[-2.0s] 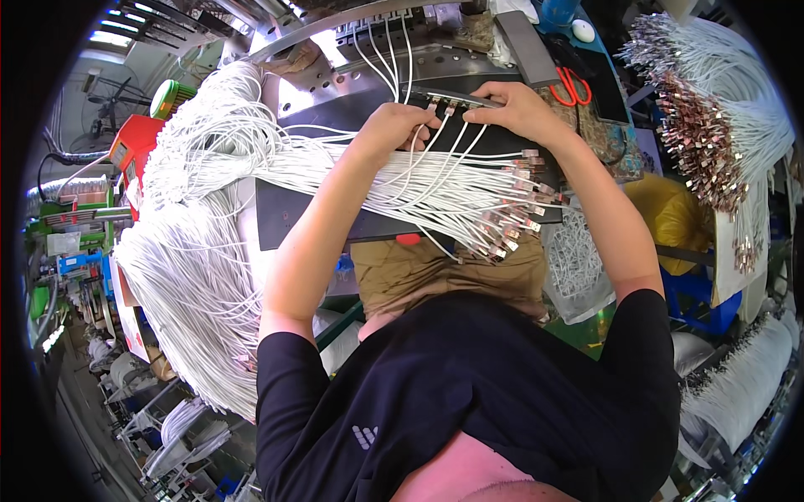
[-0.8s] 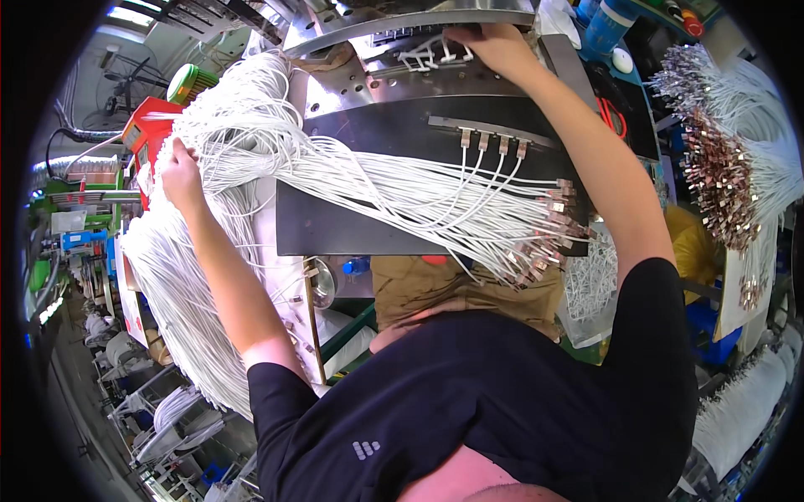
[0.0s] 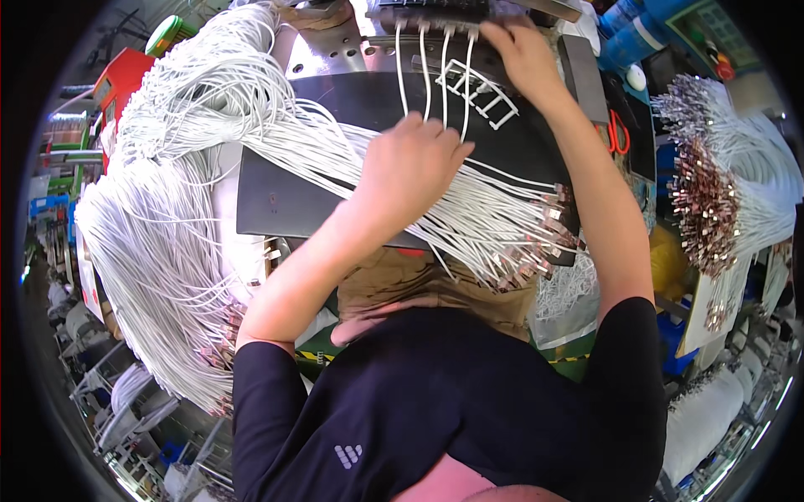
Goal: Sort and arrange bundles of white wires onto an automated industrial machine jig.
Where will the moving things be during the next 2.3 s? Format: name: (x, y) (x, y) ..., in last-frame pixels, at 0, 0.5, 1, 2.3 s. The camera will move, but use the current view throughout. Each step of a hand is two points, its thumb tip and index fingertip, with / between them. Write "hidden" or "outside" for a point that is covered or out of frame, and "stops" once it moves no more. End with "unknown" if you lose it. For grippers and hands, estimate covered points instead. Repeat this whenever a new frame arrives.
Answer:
slotted metal jig bar: (464, 48) (496, 80) stops
left hand: (464, 146)/(448, 145) (448, 27)/(431, 35) (420, 22)/outside (300, 228)/(311, 229)
right hand: (490, 30)/(492, 23) (475, 4)/(481, 1) (448, 20)/outside (494, 256)/(511, 229)

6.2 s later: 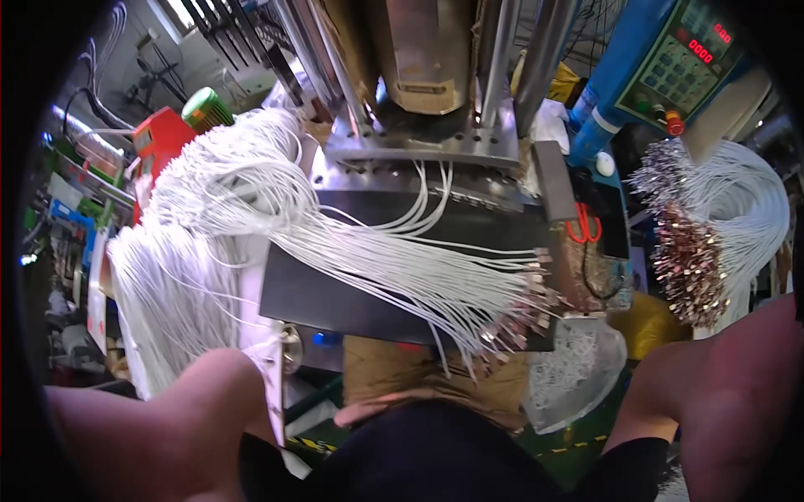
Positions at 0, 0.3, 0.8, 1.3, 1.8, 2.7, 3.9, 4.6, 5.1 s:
bundle of white USB cables: (415, 274) (415, 274) (415, 274) (415, 274) (414, 278) (402, 265) (435, 289) stops

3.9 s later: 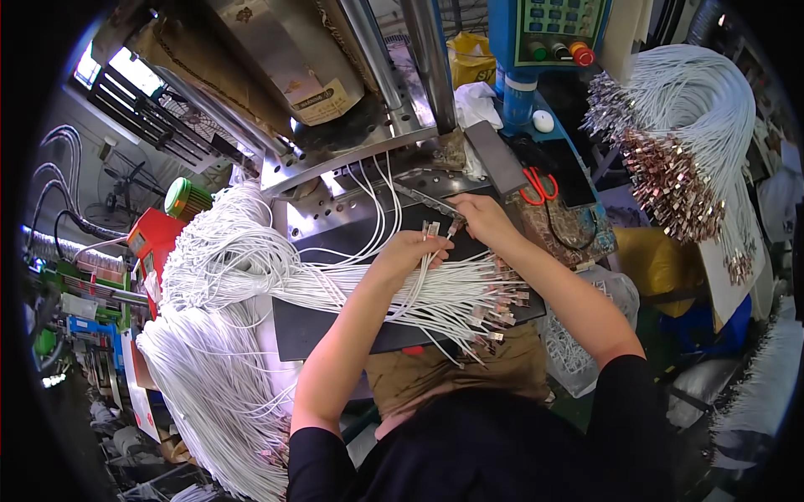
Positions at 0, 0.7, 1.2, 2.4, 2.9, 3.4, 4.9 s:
slotted metal jig bar: (430, 202) (428, 200) (427, 208) (441, 217) (448, 211) (447, 215) (439, 217)
set of four white cables: (425, 261) (425, 258) (430, 259) (429, 265) (430, 258) (431, 259) (438, 249)
left hand: (442, 237)/(448, 246) (444, 231)/(451, 239) (440, 232)/(446, 240) (443, 241)/(433, 252) (418, 232)/(426, 243) (418, 235)/(427, 245) (465, 252)/(455, 251)
right hand: (458, 207)/(448, 204) (459, 207)/(446, 204) (454, 224)/(447, 212) (456, 241)/(459, 223) (459, 233)/(462, 215) (459, 235)/(460, 218) (460, 205)/(465, 218)

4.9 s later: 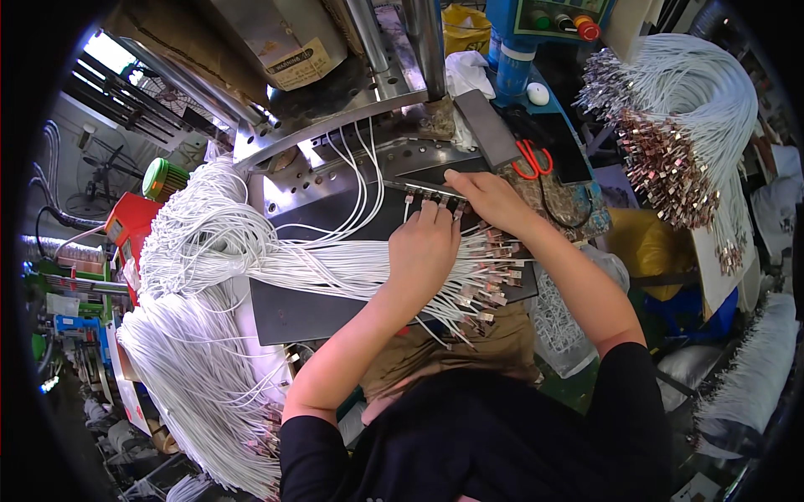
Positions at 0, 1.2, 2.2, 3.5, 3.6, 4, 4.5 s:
slotted metal jig bar: (427, 190) (449, 196) (418, 183) hidden hidden hidden hidden
set of four white cables: (366, 173) (371, 190) hidden hidden hidden hidden hidden
set of four white cables: (425, 223) (442, 230) (410, 219) (377, 187) (376, 187) (360, 186) (360, 186)
left hand: (455, 227)/(444, 226) (365, 168)/(359, 171) (422, 251)/(423, 239) (350, 142)/(344, 119) (349, 141)/(342, 119) (344, 194)/(338, 181) (329, 347)/(337, 345)
right hand: (450, 177)/(454, 192) (407, 66)/(395, 70) (457, 194)/(459, 188) (359, 143)/(360, 119) (361, 138)/(364, 114) (421, 149)/(418, 132) (509, 326)/(508, 305)

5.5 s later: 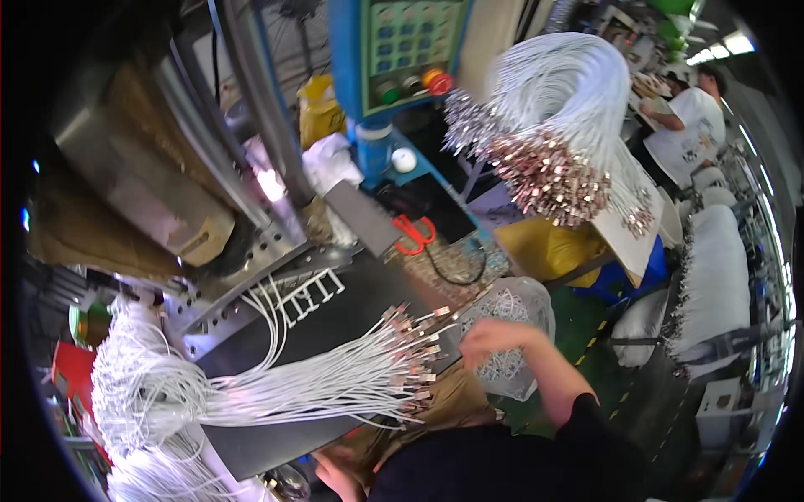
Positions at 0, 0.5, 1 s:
white plastic molding runner: (309, 296) (316, 315) hidden
bundle of white USB cables: (320, 387) (328, 372) (279, 364)
left hand: (316, 450)/(336, 452) (323, 380)/(310, 351) (217, 376)/(210, 369)
right hand: (456, 352)/(454, 360) (334, 313)/(338, 310) (487, 339)/(487, 337)

